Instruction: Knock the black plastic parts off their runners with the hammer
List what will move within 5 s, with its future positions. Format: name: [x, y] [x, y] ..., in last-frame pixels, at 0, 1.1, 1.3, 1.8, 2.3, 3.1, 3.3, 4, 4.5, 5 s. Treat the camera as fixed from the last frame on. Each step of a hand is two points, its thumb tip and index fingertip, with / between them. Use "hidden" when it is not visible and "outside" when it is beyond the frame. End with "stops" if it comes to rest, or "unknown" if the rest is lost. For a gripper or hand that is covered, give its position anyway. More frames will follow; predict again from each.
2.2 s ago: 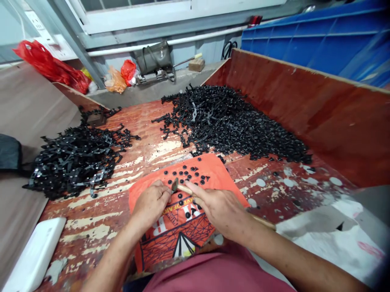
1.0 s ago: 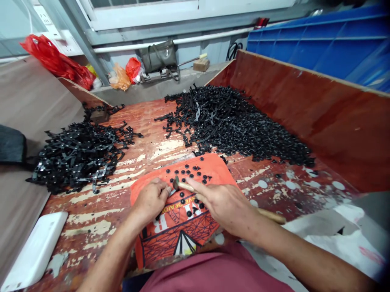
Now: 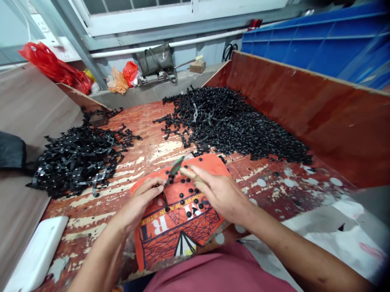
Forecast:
wooden-handled hammer with green head: [189, 174] [196, 178] [194, 178] [171, 163] [171, 160] [194, 167] [184, 167] [177, 168] [176, 169] [178, 157]
black plastic runner: [165, 192] [155, 165] [154, 166] [158, 172] [159, 180] [157, 177] stops
left hand: [165, 188]/[168, 188] [160, 165]/[151, 168] [160, 165]/[151, 168] [165, 172]/[159, 175] [161, 175]/[159, 181] [164, 171]/[157, 179] [165, 170]/[158, 178] [163, 170]/[157, 177] stops
right hand: [198, 181]/[184, 167] [203, 184]/[191, 173] [202, 185]/[190, 174] [173, 175]/[176, 174] [172, 172]/[172, 172] [198, 173]/[187, 165] [191, 172]/[179, 160] [185, 174]/[173, 162] [185, 175]/[174, 165] [185, 170]/[174, 158]

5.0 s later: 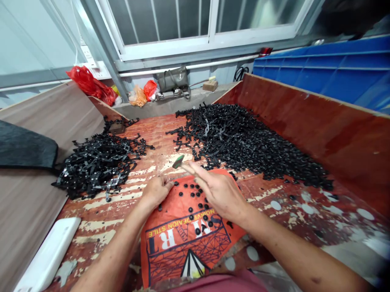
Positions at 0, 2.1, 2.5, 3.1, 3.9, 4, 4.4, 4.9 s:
wooden-handled hammer with green head: [190, 170] [214, 191] [206, 194] [197, 186] [213, 175] [216, 182] [217, 190] [215, 189]
black plastic runner: [168, 186] hidden [173, 191] [171, 195] [170, 183] [170, 182] [175, 181] [176, 182]
right hand: [197, 183]/[186, 171] [217, 203]/[209, 194] [210, 203]/[198, 189] [206, 196]/[193, 178] [218, 185]/[207, 168] [223, 189]/[212, 173] [225, 197]/[213, 182] [222, 196]/[210, 182]

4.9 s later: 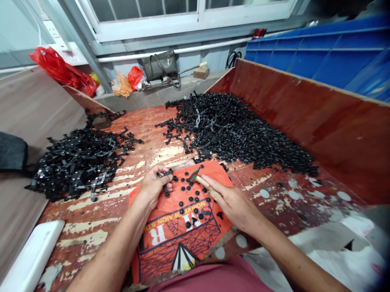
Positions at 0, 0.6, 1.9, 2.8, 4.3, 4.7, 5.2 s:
wooden-handled hammer with green head: [205, 183] [195, 174] [184, 183] [227, 183] [239, 215] [188, 221] [194, 216]
black plastic runner: hidden hidden hidden hidden [170, 237] [140, 265] [116, 277]
left hand: [174, 176]/[167, 171] [175, 175]/[167, 171] [174, 176]/[167, 173] [128, 136]/[125, 130] [180, 230]/[173, 219] [145, 264]/[142, 239] [123, 279]/[118, 255]
right hand: [212, 190]/[200, 176] [202, 181]/[189, 166] [195, 185]/[184, 170] [233, 189]/[221, 175] [239, 229]/[230, 217] [201, 224]/[196, 225] [202, 217]/[198, 219]

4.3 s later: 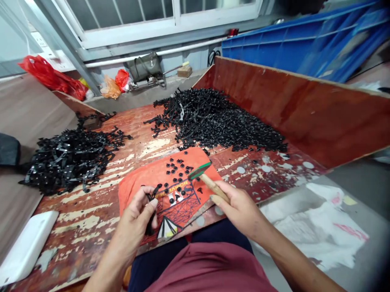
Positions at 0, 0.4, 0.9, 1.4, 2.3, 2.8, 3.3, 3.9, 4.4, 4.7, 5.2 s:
wooden-handled hammer with green head: [212, 185] [170, 197] [175, 192] [146, 195] [158, 216] [187, 202] [189, 203] [162, 196] [160, 192] [162, 189] [160, 196]
black plastic runner: [151, 206] [124, 229] [103, 242] [89, 261] [134, 237] [127, 206] [138, 199] [138, 198] [141, 197] [142, 197] [132, 194]
left hand: [159, 199]/[155, 194] [126, 225]/[127, 212] [108, 240]/[106, 227] [87, 261]/[97, 242] [140, 241]/[147, 222] [137, 199]/[133, 208] [147, 195]/[142, 205] [147, 194]/[145, 204] [144, 192]/[142, 205] [144, 192]/[143, 205] [137, 191]/[132, 185]
right hand: [211, 195]/[205, 188] [181, 197]/[178, 199] [182, 192]/[179, 194] [154, 195]/[152, 200] [159, 231]/[162, 235] [188, 216]/[187, 217] [191, 214]/[186, 213] [173, 204]/[158, 190] [171, 202]/[156, 183] [171, 201]/[156, 185] [171, 202]/[155, 188]

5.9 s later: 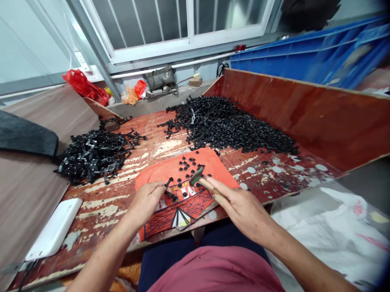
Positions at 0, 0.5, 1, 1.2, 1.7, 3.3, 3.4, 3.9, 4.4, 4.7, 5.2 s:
wooden-handled hammer with green head: [208, 186] [211, 196] [210, 193] [199, 178] [193, 176] [195, 197] [202, 195] [219, 201] [215, 202] [214, 200] [202, 194]
black plastic runner: [168, 190] [173, 192] [174, 193] [174, 193] [174, 194] [173, 201] [162, 201] [177, 205] stops
left hand: [164, 186]/[169, 193] [175, 181]/[172, 195] stops
right hand: [218, 193]/[203, 177] [220, 203]/[205, 188] [219, 200]/[204, 185] [209, 188]/[195, 173] [201, 186]/[188, 172] [195, 208]/[192, 206] [201, 207]/[197, 202] [221, 213]/[211, 200] [219, 211]/[209, 198] [218, 207]/[207, 192] [211, 201]/[197, 186]

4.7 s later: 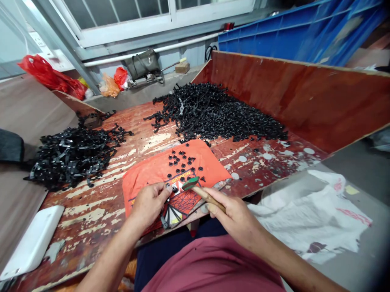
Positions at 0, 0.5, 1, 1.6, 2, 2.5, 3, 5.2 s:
wooden-handled hammer with green head: [204, 195] [192, 189] [189, 190] [187, 192] [195, 175] [190, 176] [201, 178] [178, 175]
black plastic runner: [166, 206] [166, 204] [163, 204] [164, 206] [165, 202] [169, 183] [152, 184] [164, 180]
left hand: [173, 188]/[167, 199] [172, 188]/[170, 199] [170, 188]/[170, 198] [170, 189]/[172, 193] [172, 188]/[171, 201] [170, 185]/[170, 181] [159, 170]/[153, 180] [161, 174]/[162, 175]
right hand: [209, 202]/[197, 187] [202, 196]/[186, 182] [201, 196]/[186, 180] [200, 198]/[186, 181] [196, 187]/[188, 180] [180, 190]/[180, 186] [196, 188]/[190, 179] [189, 180]/[176, 165]

